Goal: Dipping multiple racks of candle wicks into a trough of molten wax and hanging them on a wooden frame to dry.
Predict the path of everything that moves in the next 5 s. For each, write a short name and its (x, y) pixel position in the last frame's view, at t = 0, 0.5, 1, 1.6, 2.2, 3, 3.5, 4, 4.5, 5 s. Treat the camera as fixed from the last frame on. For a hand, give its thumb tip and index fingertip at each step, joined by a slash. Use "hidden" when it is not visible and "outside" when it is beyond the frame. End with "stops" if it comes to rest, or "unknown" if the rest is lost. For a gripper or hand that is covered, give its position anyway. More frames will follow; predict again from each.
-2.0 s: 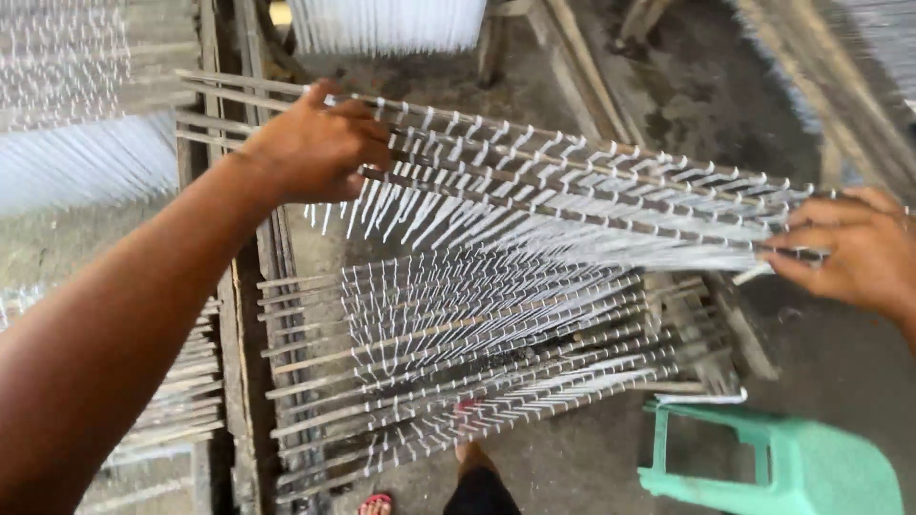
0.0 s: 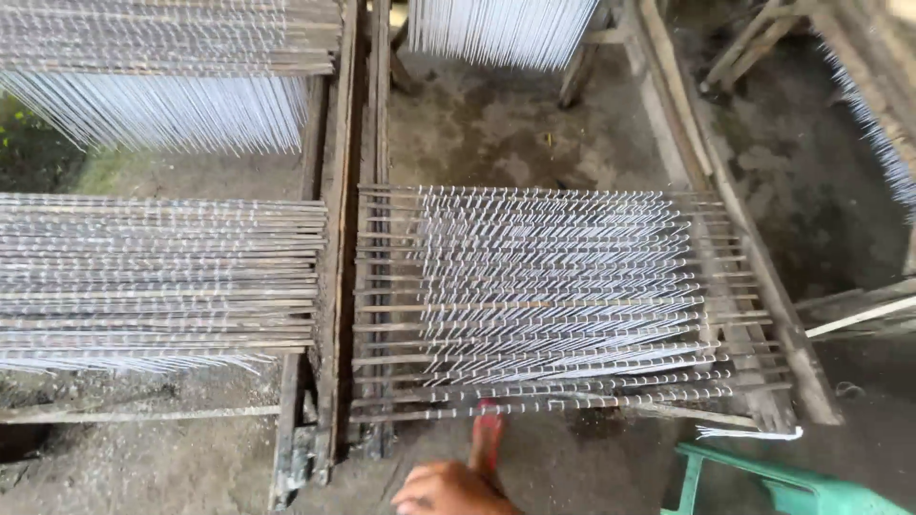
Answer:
bunch of wooden rods with white wicks: (129, 348) (129, 348) (129, 348) (188, 259) (169, 274) (159, 295) (154, 318) (67, 509) outside hidden
right hand: (418, 482)/(418, 485) (224, 487)/(212, 456) (191, 343)/(202, 311) (238, 236)/(245, 234) (241, 249)/(252, 247) (231, 257)/(240, 258) (223, 299)/(234, 302) outside outside unknown

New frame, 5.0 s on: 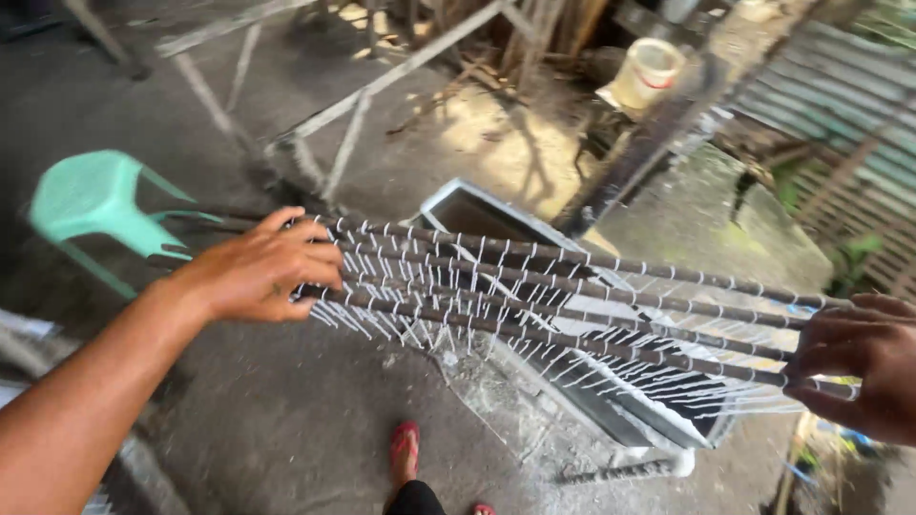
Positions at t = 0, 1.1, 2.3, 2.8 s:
bunch of wooden rods with white wicks: (558, 300) (589, 245) (591, 250) (563, 287)
left hand: (308, 305)/(331, 298) (451, 176)/(464, 179) (459, 188)/(471, 193) (453, 238)/(460, 237)
right hand: (785, 388)/(784, 386) (731, 387)/(727, 376) (717, 375)/(720, 372) (653, 392)/(657, 388)

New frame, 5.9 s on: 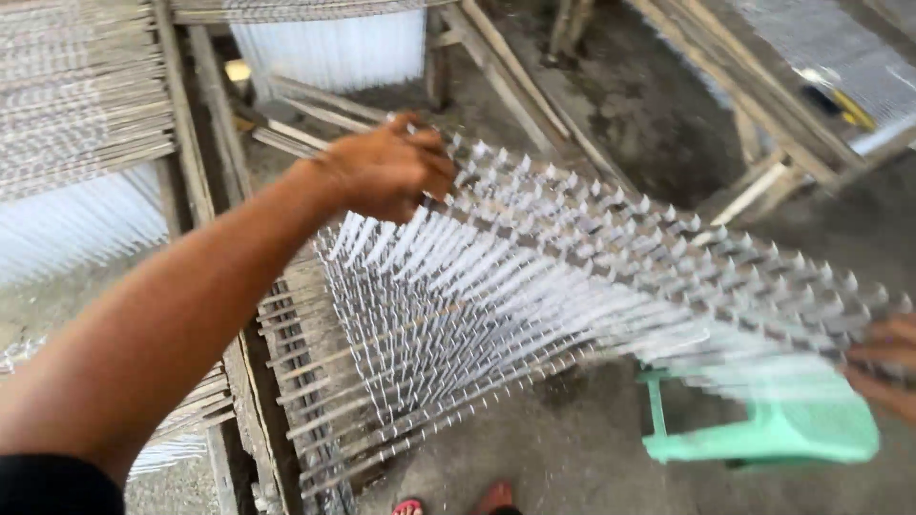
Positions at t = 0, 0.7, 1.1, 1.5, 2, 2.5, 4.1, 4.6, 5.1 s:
bunch of wooden rods with white wicks: (630, 250) (451, 136) (436, 187) (436, 190) (434, 181) hidden hidden hidden hidden
left hand: (412, 195)/(432, 210) (337, 182)/(349, 162) (340, 210)/(353, 203) (343, 214)/(353, 204) (349, 389)/(345, 371) (392, 494)/(364, 456) unknown
right hand: (848, 369)/(850, 351) (556, 125)/(551, 119) (522, 178)/(519, 175) (523, 183)/(520, 178) (600, 257)/(588, 237) (641, 430)/(628, 412) (589, 365)/(591, 372) (581, 387)/(573, 377) (563, 373)/(569, 380)

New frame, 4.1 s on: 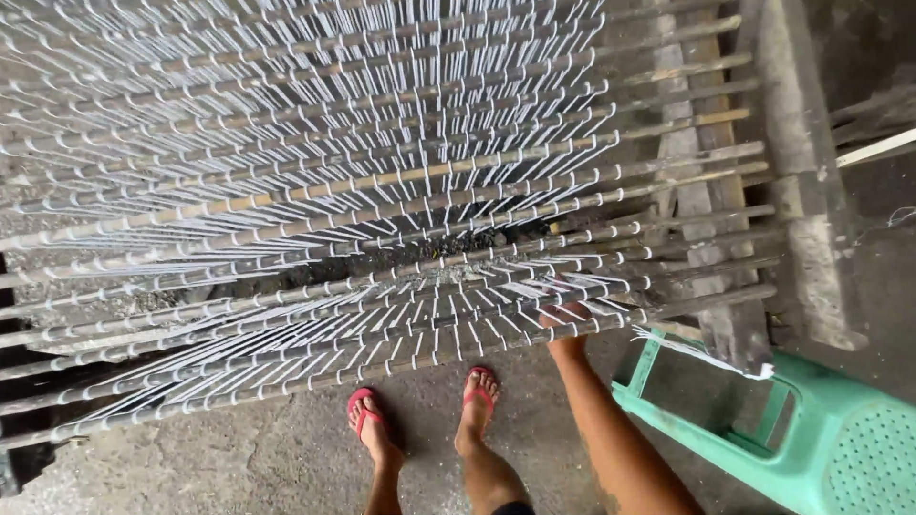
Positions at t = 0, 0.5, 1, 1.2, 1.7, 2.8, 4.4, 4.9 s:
bunch of wooden rods with white wicks: (372, 329) (372, 329) (372, 329) (372, 329) (341, 340) (374, 347) (353, 375) (353, 375)
right hand: (552, 309)/(550, 320) (506, 350)/(506, 330) (512, 308)/(518, 317) (498, 347)/(511, 352) (374, 363)/(378, 337) (426, 399)/(429, 393) (457, 386)/(464, 396) (596, 223)/(610, 193)

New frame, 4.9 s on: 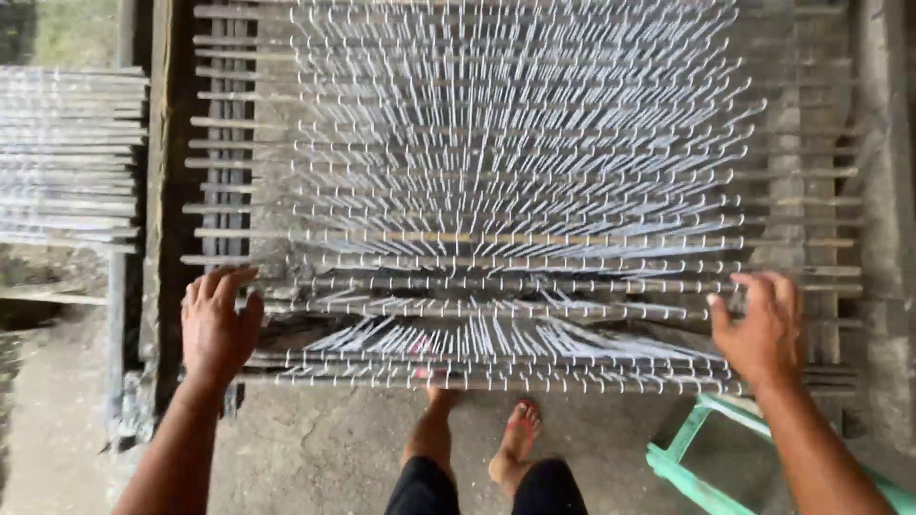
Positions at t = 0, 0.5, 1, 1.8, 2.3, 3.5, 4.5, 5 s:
yellowish bamboo rod with white wicks: (508, 239) (508, 239) (508, 239) (508, 239) (508, 239) (509, 250) (492, 361) (492, 361)
left hand: (260, 289)/(257, 266) (255, 321)/(263, 307) (244, 325)/(245, 316) (256, 284)/(258, 270) (286, 305)/(290, 289) (292, 245)/(291, 222) unknown
right hand: (720, 297)/(737, 276) (728, 343)/(732, 330) (591, 312)/(588, 316) (513, 312)/(495, 290) (514, 306)/(513, 321) (423, 283)/(416, 270) (661, 309)/(670, 326) (633, 272)/(641, 285)

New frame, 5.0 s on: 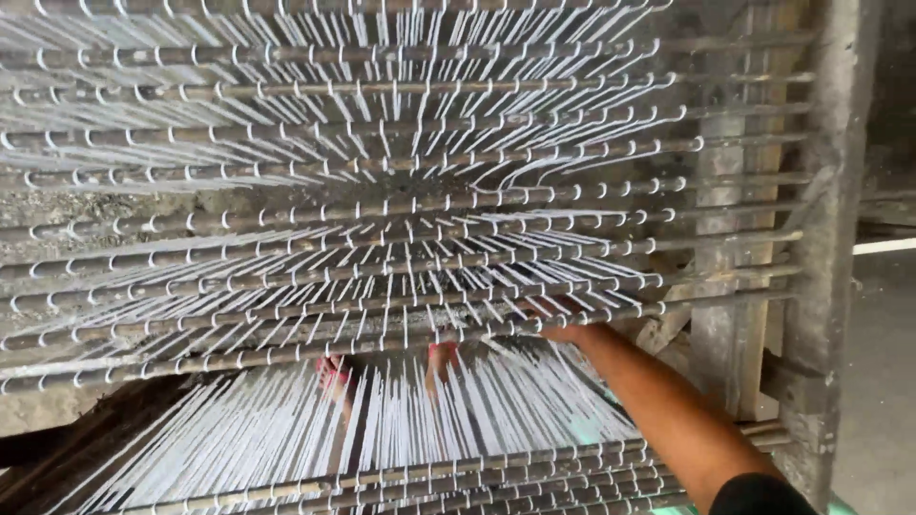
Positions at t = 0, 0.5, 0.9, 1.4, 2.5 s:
right hand: (541, 317)/(552, 320) (551, 353)/(527, 328) (480, 312)/(454, 297) (173, 392)/(156, 377) (644, 271)/(663, 230)

